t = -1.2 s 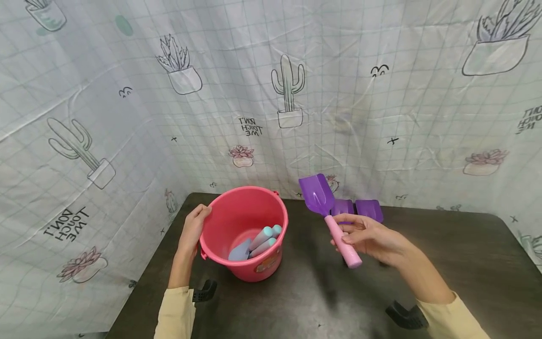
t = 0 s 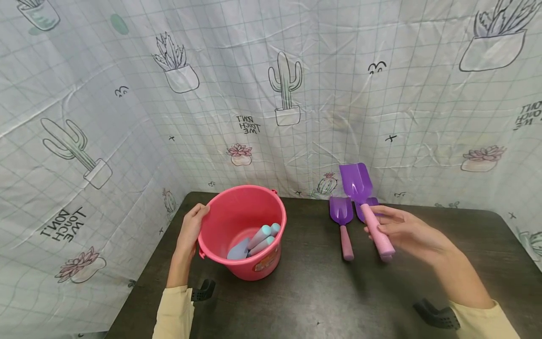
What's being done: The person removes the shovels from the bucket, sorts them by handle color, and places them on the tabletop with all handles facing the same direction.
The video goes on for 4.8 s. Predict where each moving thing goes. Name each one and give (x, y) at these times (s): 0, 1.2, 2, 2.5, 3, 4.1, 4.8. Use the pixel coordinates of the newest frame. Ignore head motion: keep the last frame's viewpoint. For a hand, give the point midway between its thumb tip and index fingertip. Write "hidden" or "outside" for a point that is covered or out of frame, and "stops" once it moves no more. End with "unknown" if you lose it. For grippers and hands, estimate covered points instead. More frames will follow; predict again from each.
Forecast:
purple shovel with pink handle: (365, 206) (392, 215) (397, 217) (402, 221) hidden (402, 228) (403, 229)
right hand: (381, 220) (407, 225) (414, 227) (418, 232) unknown

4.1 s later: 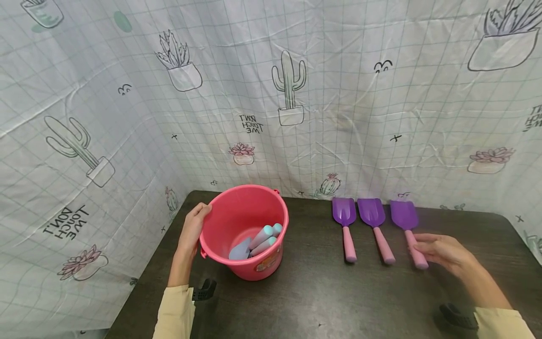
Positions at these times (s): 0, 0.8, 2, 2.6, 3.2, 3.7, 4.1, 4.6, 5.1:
right hand: (421, 242) (423, 243) (425, 228) (411, 220) (400, 213) (389, 211) (373, 213) (354, 210) (333, 213)

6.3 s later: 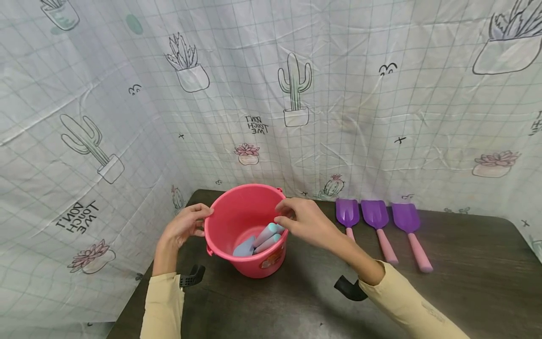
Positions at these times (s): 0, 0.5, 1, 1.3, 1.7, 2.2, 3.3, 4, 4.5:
light blue trowel: (257, 242) (257, 242) (257, 242) (257, 242) (257, 242) (257, 242) (255, 242) (255, 239) (255, 230)
right hand: (285, 215) (275, 213) (265, 219) (263, 222) (263, 226) (260, 229) (267, 232) (268, 229) (273, 222)

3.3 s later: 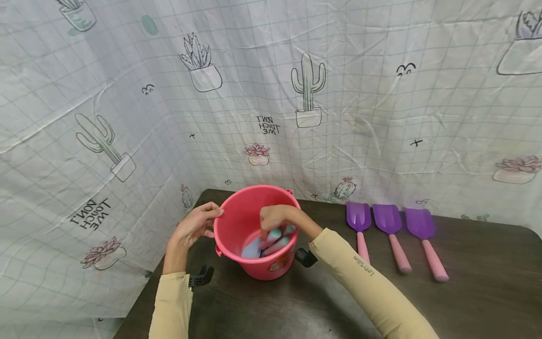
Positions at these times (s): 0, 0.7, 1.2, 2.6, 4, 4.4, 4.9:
light blue trowel: (264, 244) (265, 241) (265, 232) (281, 205) (310, 203) (319, 205) (329, 210)
right hand: (277, 234) (278, 231) (283, 224) (303, 213) (325, 212) (334, 214) (344, 220)

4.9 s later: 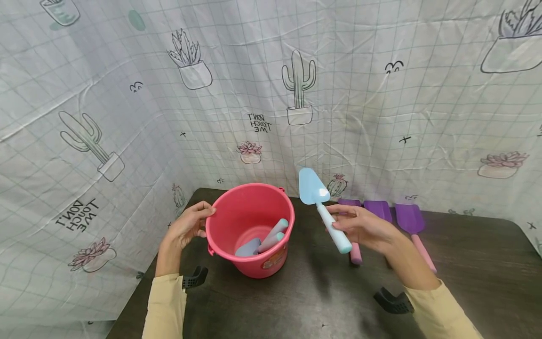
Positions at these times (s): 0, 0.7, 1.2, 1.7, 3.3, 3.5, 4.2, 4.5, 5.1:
light blue trowel: (321, 207) (333, 213) (342, 218) (350, 225) (361, 258) (363, 263) (371, 276) (374, 281) (376, 292)
right hand: (336, 217) (346, 225) (355, 227) (362, 234) (372, 265) (374, 269) unknown

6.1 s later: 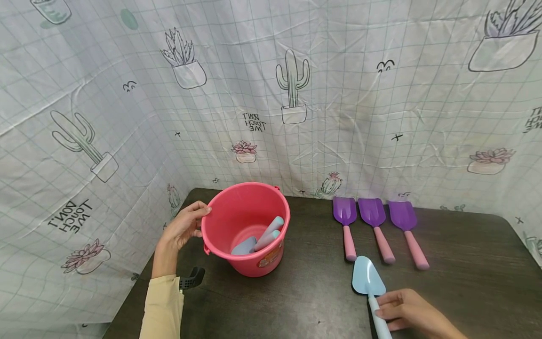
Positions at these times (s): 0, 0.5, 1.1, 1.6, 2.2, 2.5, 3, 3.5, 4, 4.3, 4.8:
right hand: (384, 306) (383, 308) (387, 305) (384, 292) (380, 284) (378, 277) (368, 263) (357, 258) (340, 243) (331, 239) (320, 235)

